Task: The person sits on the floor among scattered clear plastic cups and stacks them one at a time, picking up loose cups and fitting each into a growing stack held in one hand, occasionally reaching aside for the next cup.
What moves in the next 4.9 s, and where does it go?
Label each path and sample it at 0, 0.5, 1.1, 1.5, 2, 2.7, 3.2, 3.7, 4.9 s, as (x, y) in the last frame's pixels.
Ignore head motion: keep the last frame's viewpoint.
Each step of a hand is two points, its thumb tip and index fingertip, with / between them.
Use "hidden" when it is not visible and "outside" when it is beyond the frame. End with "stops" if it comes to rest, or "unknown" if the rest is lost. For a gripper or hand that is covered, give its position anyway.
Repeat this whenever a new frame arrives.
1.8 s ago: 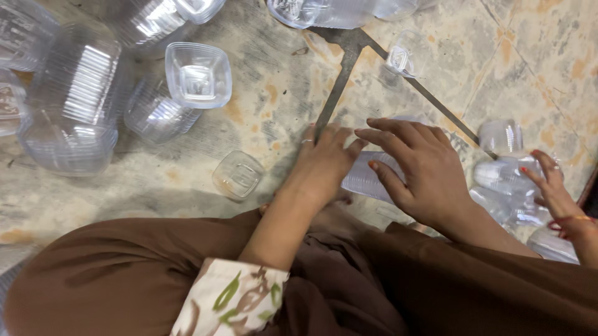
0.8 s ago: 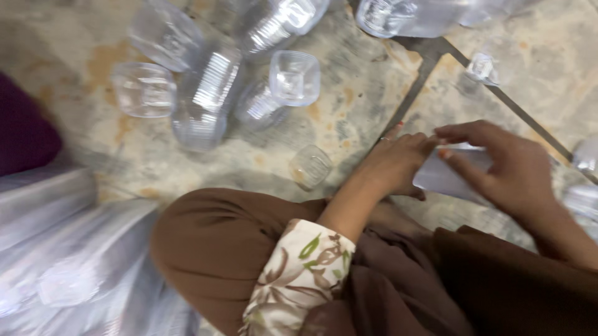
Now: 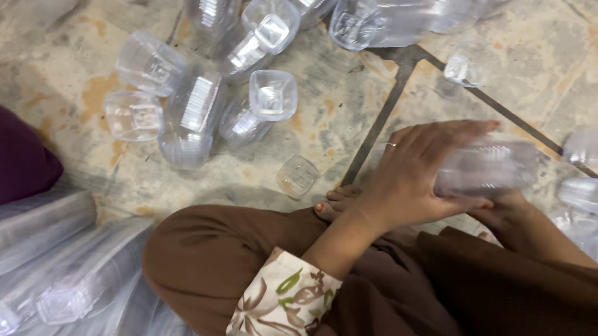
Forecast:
tall stack of clear cups: (484, 170) (231, 117) (70, 193) (72, 189) (86, 212) stops
single clear plastic cup: (297, 176) (297, 176) (297, 176) (297, 176) (297, 176) (297, 176) (297, 176) (297, 176) (423, 139)
clear cup growing into a stack: (134, 116) (134, 116) (134, 116) (134, 116) (134, 116) (134, 116) (134, 116) (217, 172) (353, 137)
short stack of square clear cups: (273, 95) (273, 95) (273, 95) (273, 95) (273, 95) (273, 95) (273, 95) (387, 65) (390, 65)
long ribbed stack of clear cups: (192, 117) (192, 117) (192, 117) (192, 117) (192, 117) (192, 117) (192, 117) (259, 25) (254, 35)
small ribbed stack of clear cups: (242, 122) (242, 122) (242, 122) (242, 122) (242, 122) (242, 122) (242, 122) (316, 77) (310, 78)
long stack of square clear cups: (378, 23) (378, 23) (378, 23) (378, 23) (378, 23) (378, 23) (378, 23) (378, 10) (377, 11)
left hand: (482, 205)/(482, 127) (298, 115)/(186, 121) (66, 179)/(31, 222) (99, 167)/(91, 191) (142, 140)/(160, 131) (95, 157)/(118, 159) (224, 132)/(145, 116) (305, 99)/(269, 71) (344, 142)/(351, 125)
right hand: (473, 139)/(423, 134) (469, 130)/(420, 128) (423, 150)/(404, 136) (416, 149)/(394, 137) (417, 153)/(400, 140) (427, 154)/(407, 141) (394, 180)/(384, 158) (385, 182)/(377, 158) (424, 141)/(409, 118)

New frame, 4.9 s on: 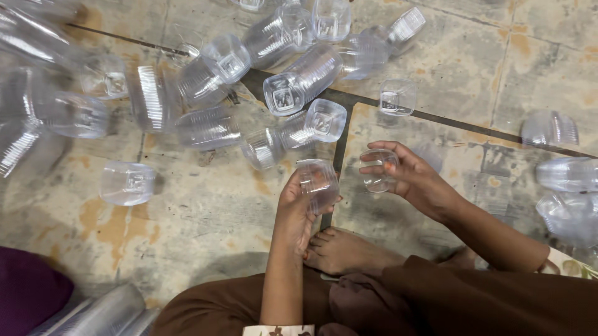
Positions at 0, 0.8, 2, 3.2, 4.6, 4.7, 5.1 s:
single clear plastic cup: (379, 171) (366, 193) hidden hidden hidden hidden hidden
clear cup growing into a stack: (318, 185) (347, 196) (363, 206) (356, 183) hidden hidden (358, 185)
short stack of clear cups: (425, 157) (425, 157) (425, 157) (410, 163) (369, 184) (370, 184) (323, 176)
left hand: (318, 186)/(320, 168) (342, 184)/(351, 184) (365, 192)/(365, 169) (345, 176)/(346, 161) (398, 199)/(366, 147) (398, 200)/(366, 148) (362, 180)/(319, 142)
right hand: (386, 168)/(370, 148) (366, 216)/(363, 168) (369, 243)/(364, 196) (423, 173)/(411, 139) (400, 196)/(385, 143) (399, 195)/(385, 143) (398, 188)/(397, 133)

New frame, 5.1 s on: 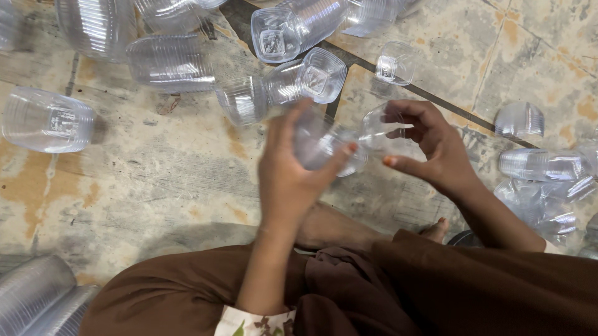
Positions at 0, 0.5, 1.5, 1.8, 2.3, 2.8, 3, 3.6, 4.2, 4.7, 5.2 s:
short stack of clear cups: (315, 140) (302, 133) (346, 160) (305, 140) (314, 141) (342, 157) (339, 158) (310, 141) (345, 159) (345, 160) (333, 153)
left hand: (351, 151)/(308, 103) (334, 140)/(290, 99) (372, 179)/(348, 123) (340, 152)/(307, 108) (344, 150)/(310, 110) (370, 182)/(350, 127) (365, 180)/(345, 124) (329, 145)/(317, 110) (368, 180)/(352, 128) (368, 183)/(352, 132) (354, 174)/(339, 124)
right hand: (384, 163)/(390, 105) (351, 182)/(346, 136) (379, 184)/(357, 130) (373, 169)/(372, 104) (349, 180)/(358, 116) (369, 192)/(356, 122) (375, 181)/(358, 120) (349, 185)/(352, 122) (369, 189)/(358, 124) (372, 189)/(359, 126) (386, 173)/(371, 117)

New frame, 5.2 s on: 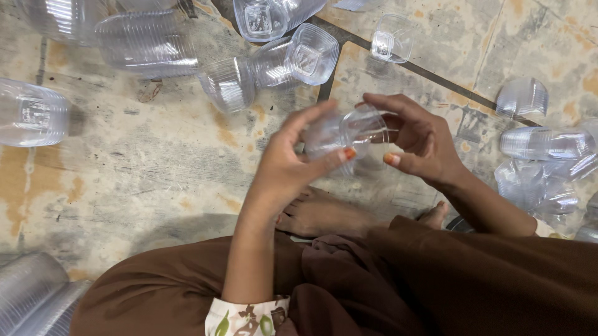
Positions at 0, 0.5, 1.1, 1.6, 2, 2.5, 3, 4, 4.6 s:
short stack of clear cups: (327, 138) (292, 119) (306, 119) (326, 130) (343, 136) (350, 136) (295, 106) (349, 126) hidden
left hand: (349, 160)/(333, 107) (315, 116)/(284, 86) (329, 125)/(309, 90) (347, 152)/(328, 91) (363, 164)/(348, 110) (360, 161)/(348, 110) (313, 121)/(283, 81) (359, 156)/(346, 104) (313, 113)/(300, 88)
right hand: (383, 157)/(367, 99) (361, 167)/(346, 113) (355, 159)/(342, 102) (353, 172)/(354, 99) (369, 177)/(355, 109) (378, 172)/(358, 112) (359, 164)/(360, 102) (369, 166)/(364, 99) (361, 173)/(350, 114)

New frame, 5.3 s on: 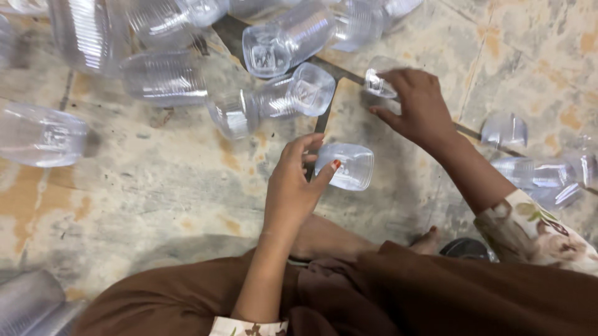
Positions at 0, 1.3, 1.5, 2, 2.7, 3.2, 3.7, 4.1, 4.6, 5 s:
short stack of square clear cups: (311, 90) (311, 90) (311, 90) (315, 85) (348, 155) (345, 158) (340, 164) (302, 143) (294, 136) (295, 134)
left hand: (337, 165)/(320, 134) (341, 161)/(334, 136) (346, 158)/(345, 141) (329, 152)/(317, 134) (358, 180)/(338, 121) (361, 187)/(337, 120) (362, 191)/(340, 131) (334, 163)/(305, 109) (321, 144)/(285, 101) (327, 147)/(291, 102)
right hand: (375, 111)/(381, 80) (336, 206)/(343, 167) (363, 189)/(364, 168) (306, 115)/(315, 39) (384, 179)/(366, 113) (382, 185)/(368, 119) (373, 191)/(360, 125) (390, 184)/(376, 116) (370, 194)/(356, 141) (358, 206)/(344, 142)

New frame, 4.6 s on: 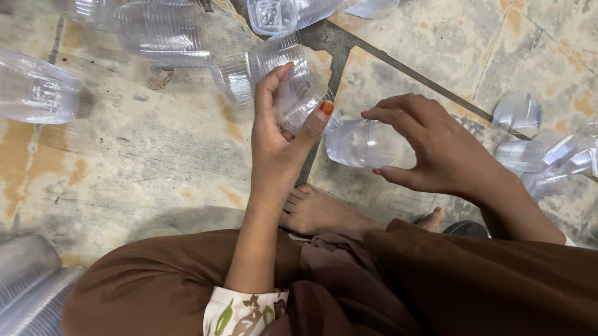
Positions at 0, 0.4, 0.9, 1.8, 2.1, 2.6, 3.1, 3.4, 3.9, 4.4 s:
short stack of square clear cups: (304, 103) (305, 100) (349, 132) (309, 108) (311, 109) (317, 108) (360, 124) (368, 128) (377, 132) hidden
left hand: (330, 114)/(293, 68) (337, 117)/(299, 69) (379, 163)/(354, 98) (339, 120)/(305, 67) (341, 121)/(308, 68) (349, 126)/(316, 71) (370, 166)/(333, 76) (388, 185)/(362, 85) (384, 179)/(365, 100) (364, 141)/(341, 83)
right hand: (377, 172)/(365, 115) (363, 184)/(353, 116) (375, 170)/(377, 83) (391, 181)/(363, 119) (385, 175)/(359, 118) (382, 176)/(354, 118) (362, 178)/(378, 88) (368, 178)/(389, 85) (382, 181)/(382, 95) (384, 179)/(370, 112)

